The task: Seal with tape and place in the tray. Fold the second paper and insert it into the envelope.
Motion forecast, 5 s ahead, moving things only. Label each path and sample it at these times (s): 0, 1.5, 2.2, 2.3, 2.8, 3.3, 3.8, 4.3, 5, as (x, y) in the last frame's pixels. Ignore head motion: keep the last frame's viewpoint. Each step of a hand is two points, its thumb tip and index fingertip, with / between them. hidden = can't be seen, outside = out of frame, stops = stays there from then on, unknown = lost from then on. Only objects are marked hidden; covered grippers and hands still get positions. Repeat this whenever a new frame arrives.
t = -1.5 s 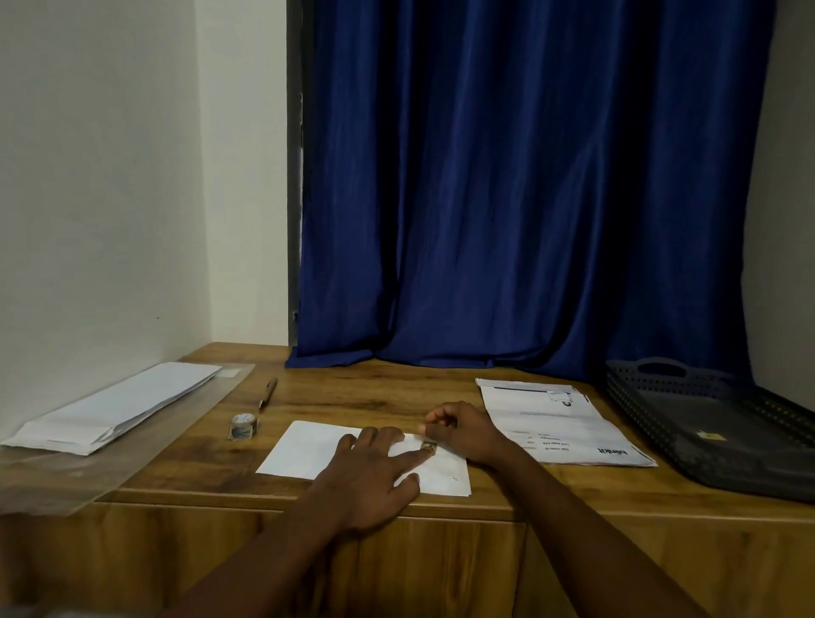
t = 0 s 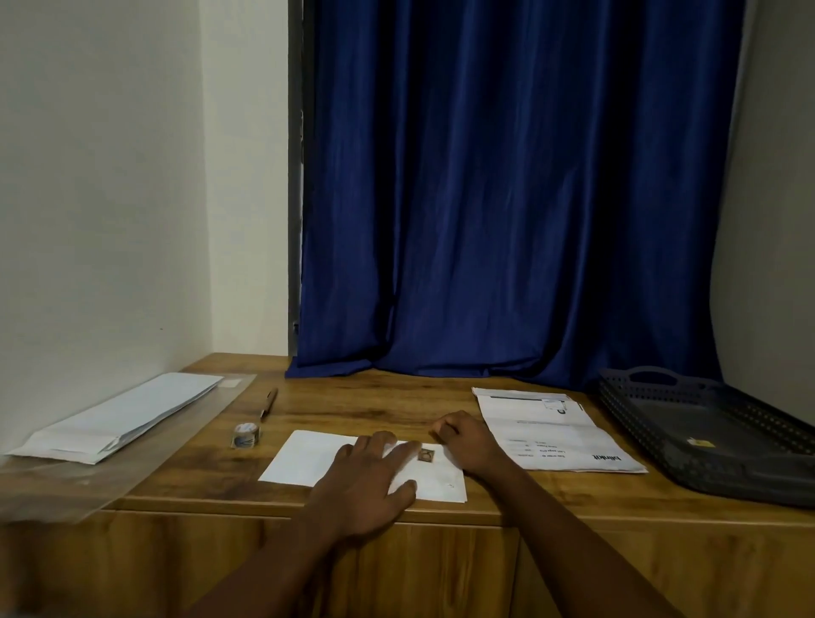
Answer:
white envelope: (362, 464) (610, 353) (704, 424) (706, 426) (701, 430) (695, 434) stops
printed white paper sheet: (550, 431) (550, 431) (550, 431) (550, 431) (550, 431) (549, 425) (523, 430) (375, 456) (388, 465)
left hand: (416, 482)/(421, 440) (509, 463)/(490, 425) (531, 473)/(508, 436) (531, 473)/(509, 434) (530, 474)/(506, 429) (531, 476)/(504, 427) (454, 425)/(444, 415) (304, 450)/(283, 420) (369, 453)/(363, 423)
right hand: (437, 425)/(433, 438) (637, 361)/(640, 370) (729, 435)/(750, 434) (727, 427)/(753, 427) (585, 402)/(582, 393) (549, 453)/(553, 461) (475, 431)/(478, 429) (349, 413)/(339, 407) (390, 443)/(396, 448)

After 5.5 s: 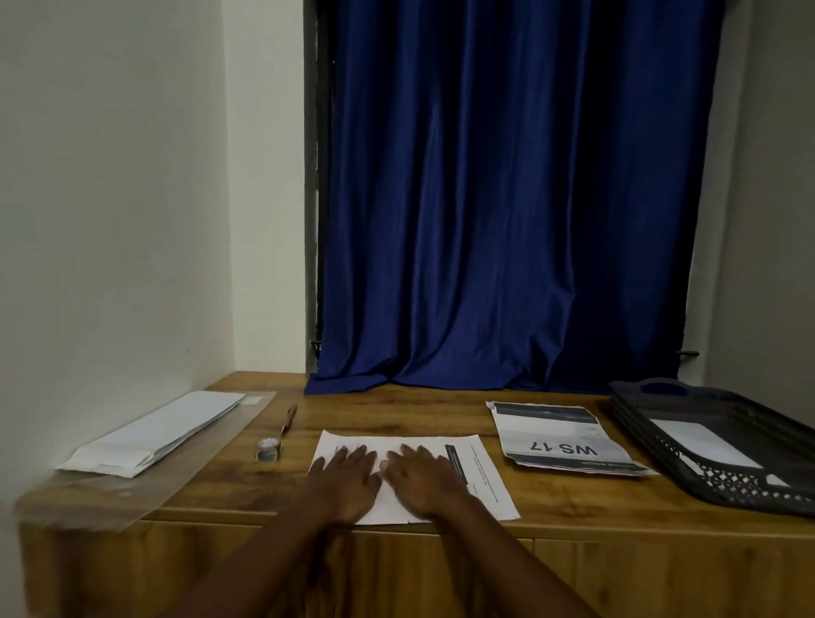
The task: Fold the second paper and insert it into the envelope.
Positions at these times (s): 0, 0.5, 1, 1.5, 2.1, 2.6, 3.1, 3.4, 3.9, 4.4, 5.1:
printed white paper sheet: (407, 478) (407, 478) (407, 478) (407, 478) (400, 480) (401, 475) (401, 447) (385, 461) (408, 466) (414, 466) (403, 471)
left hand: (378, 470)/(372, 447) (385, 465)/(376, 439) (373, 450)/(355, 432) (418, 496)/(413, 455) (422, 542)/(416, 474) (433, 537)/(421, 483) (417, 469)/(397, 429) (380, 453)/(341, 416) (397, 466)/(389, 431) (407, 486)/(399, 440) (375, 466)/(357, 442)
right hand: (386, 462)/(390, 449) (443, 461)/(450, 443) (447, 464)/(451, 442) (443, 457)/(450, 446) (489, 535)/(483, 480) (502, 482)/(486, 472) (408, 435)/(404, 390) (420, 432)/(410, 421) (422, 486)/(415, 479) (380, 449)/(374, 440) (429, 463)/(435, 441)

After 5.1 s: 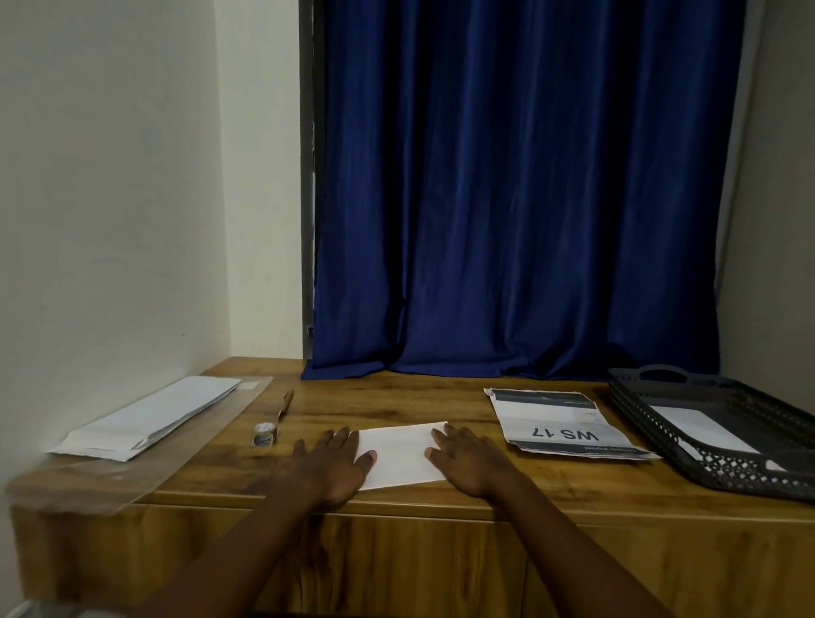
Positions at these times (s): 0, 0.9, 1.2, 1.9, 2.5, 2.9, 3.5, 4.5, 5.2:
printed white paper sheet: (401, 456) (408, 466) (412, 473) (423, 448) (415, 460) (421, 458) (425, 458) (369, 473) (376, 443)
left hand: (372, 452)/(355, 427) (383, 500)/(391, 463) (383, 509)/(391, 474) (357, 443)/(352, 428) (369, 457)/(370, 445) (405, 458)/(394, 424) (404, 467)/(400, 436) (359, 473)/(366, 444) (163, 413)/(155, 408)
right hand: (427, 448)/(433, 427) (432, 513)/(439, 456) (438, 520)/(439, 467) (484, 438)/(493, 420) (469, 451)/(464, 447) (462, 457)/(458, 445) (392, 454)/(395, 436) (394, 475)/(394, 475) (369, 422)/(375, 418)

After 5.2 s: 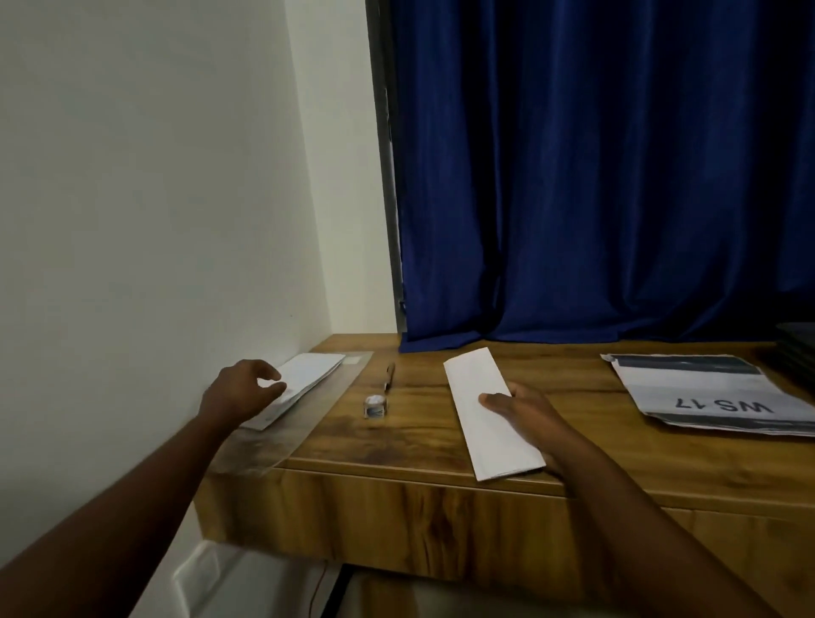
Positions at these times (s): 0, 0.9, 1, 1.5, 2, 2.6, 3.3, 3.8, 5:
printed white paper sheet: (490, 414) (494, 420) (494, 421) (495, 421) (518, 433) (658, 492) (666, 510) (659, 505) (727, 461)
white envelope: (293, 381) (311, 371) (311, 369) (296, 291) (438, 189) (559, 433) (530, 431) (522, 432) (494, 426)
left hand: (285, 387)/(278, 382) (285, 387)/(272, 390) (286, 378)/(263, 392) (257, 291)/(256, 290) (388, 276)/(386, 272) (597, 481)/(579, 507) (610, 494)/(594, 381) (612, 495)/(596, 382) (608, 470)/(570, 369)
right hand: (480, 392)/(485, 388) (482, 393)/(485, 387) (482, 393)/(485, 388) (483, 392)/(496, 364) (505, 400)/(491, 400) (627, 425)/(631, 437) (621, 440)/(628, 450) (591, 421)/(606, 420) (678, 434)/(674, 419)

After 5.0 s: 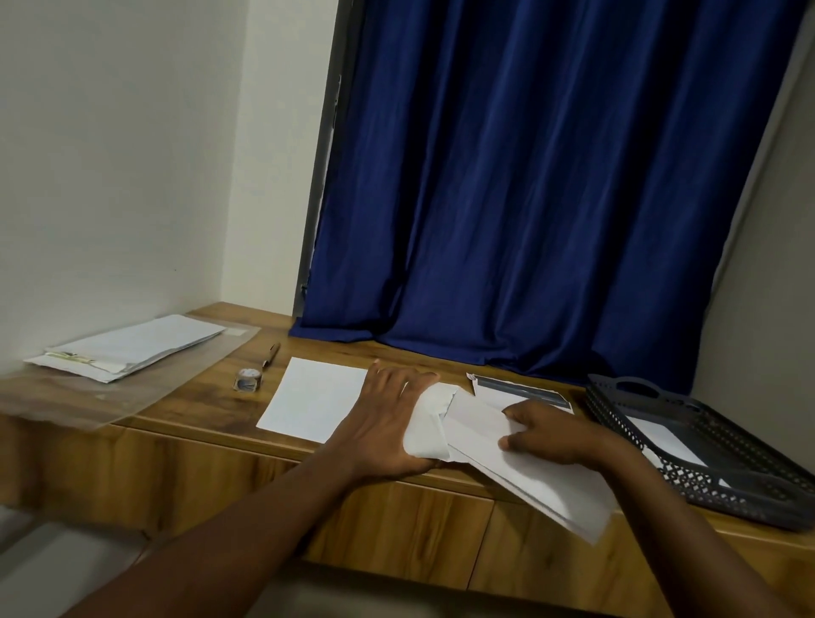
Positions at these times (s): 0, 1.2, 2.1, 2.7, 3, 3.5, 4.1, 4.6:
printed white paper sheet: (525, 464) (466, 449) (465, 423) hidden hidden hidden hidden hidden
white envelope: (357, 406) (357, 406) (361, 409) (360, 408) (360, 422) (359, 425) stops
left hand: (442, 462)/(435, 376) (441, 460)/(435, 381) (439, 462)/(434, 376) (442, 460)/(436, 381) (447, 445)/(438, 388) (426, 439)/(430, 418) (427, 437)/(441, 419) (429, 436)/(430, 418)
right hand: (498, 439)/(499, 429) (444, 412)/(456, 367) (467, 432)/(467, 442) (436, 417)/(432, 426) (461, 421)/(459, 412) (479, 457)/(467, 448) (433, 461)/(428, 431) (421, 480)/(428, 439)

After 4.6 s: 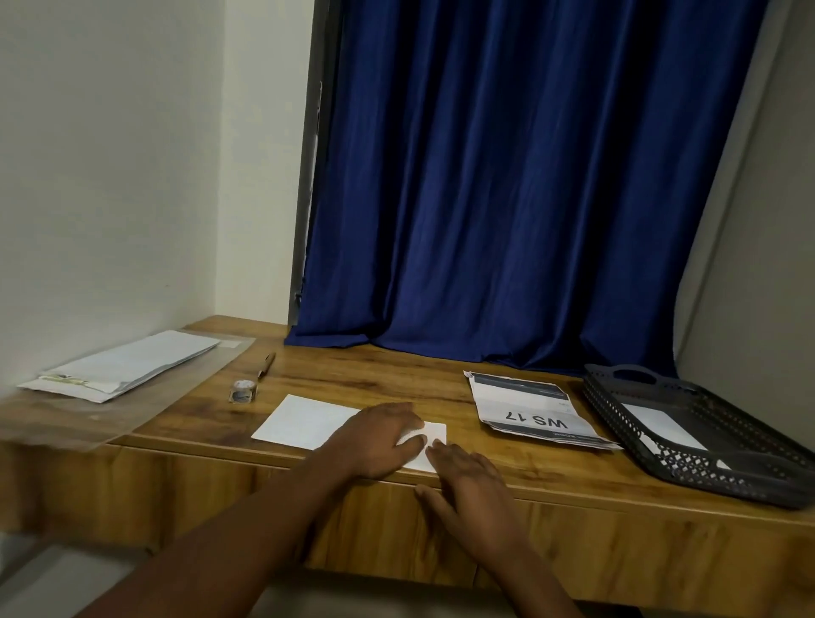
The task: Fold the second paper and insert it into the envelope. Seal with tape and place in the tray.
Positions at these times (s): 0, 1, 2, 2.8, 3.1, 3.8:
white envelope: (348, 429) (390, 400) (378, 433) (362, 432) stops
small roll of clear tape: (243, 390) (243, 390) (243, 390) (242, 390) (240, 385) (386, 414)
left hand: (425, 436)/(426, 419) (307, 359)/(305, 362) (345, 431)/(345, 403) (254, 399)/(236, 357) (252, 391)/(244, 363) (384, 423)/(394, 398)
right hand: (418, 481)/(424, 440) (472, 366)/(465, 376) (411, 427)/(427, 408) (421, 409)/(438, 395) stops

